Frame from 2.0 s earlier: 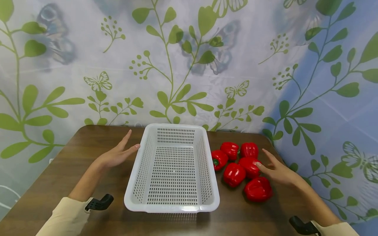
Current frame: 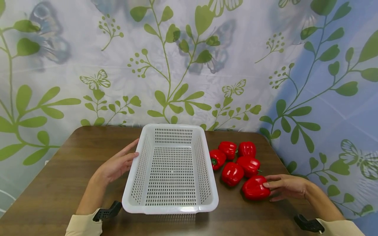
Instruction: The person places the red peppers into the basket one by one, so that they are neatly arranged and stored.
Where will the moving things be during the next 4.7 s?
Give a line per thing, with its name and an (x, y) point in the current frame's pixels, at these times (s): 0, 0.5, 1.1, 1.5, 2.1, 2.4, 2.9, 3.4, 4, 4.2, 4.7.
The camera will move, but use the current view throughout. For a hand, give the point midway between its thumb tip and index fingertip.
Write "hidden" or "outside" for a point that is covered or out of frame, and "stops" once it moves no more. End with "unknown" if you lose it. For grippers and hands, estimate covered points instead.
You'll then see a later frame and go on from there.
red bell pepper: (256, 187) (256, 187) (261, 184) (260, 177) (240, 155) (227, 145) (195, 138) (170, 135) (160, 138) (158, 140) (159, 143)
right hand: (267, 184) (265, 184) (269, 178) (267, 168) (246, 147) (231, 136) (199, 130) (174, 129) (162, 134) (161, 136) (162, 139)

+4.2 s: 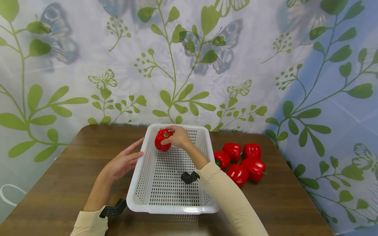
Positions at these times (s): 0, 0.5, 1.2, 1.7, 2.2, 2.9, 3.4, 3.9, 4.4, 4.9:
right hand: (166, 135) (167, 139) (164, 141) (165, 139) (165, 131) (187, 125) (206, 132) (221, 138) (239, 142) (256, 150)

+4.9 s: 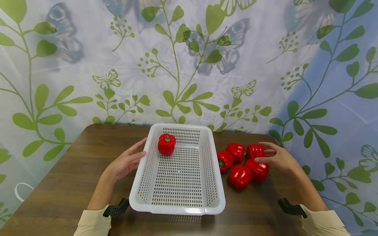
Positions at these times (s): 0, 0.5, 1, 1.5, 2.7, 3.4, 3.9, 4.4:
red bell pepper: (258, 170) (258, 170) (258, 170) (256, 169) (255, 153) (240, 139) (222, 130) (208, 130)
right hand: (261, 151) (266, 162) (264, 167) (262, 169) (260, 148) (246, 134) (226, 125) (210, 125)

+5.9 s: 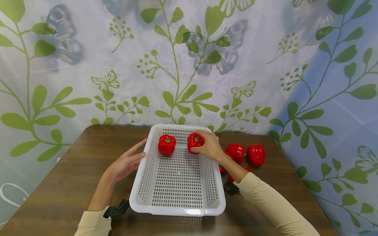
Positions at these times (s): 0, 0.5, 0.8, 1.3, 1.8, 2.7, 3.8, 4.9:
right hand: (196, 140) (195, 142) (194, 143) (196, 145) (195, 145) (195, 144) (195, 145) (212, 139)

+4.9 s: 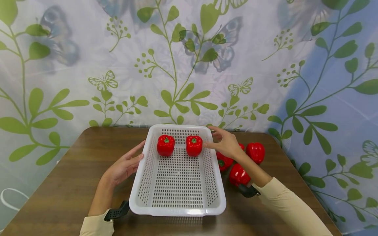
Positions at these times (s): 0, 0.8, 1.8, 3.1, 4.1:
right hand: (210, 136) (235, 151) (247, 165) (247, 167) (245, 169)

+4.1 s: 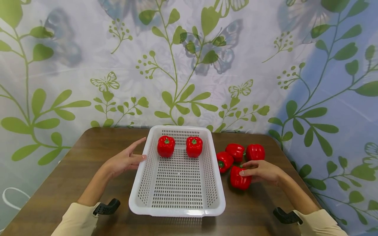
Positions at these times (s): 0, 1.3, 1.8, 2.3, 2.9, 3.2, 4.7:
red bell pepper: (240, 178) (230, 148) (206, 140) (185, 142) (170, 151) (167, 155) (163, 162)
right hand: (245, 170) (233, 143) (209, 136) (187, 139) (172, 149) (168, 153) (165, 161)

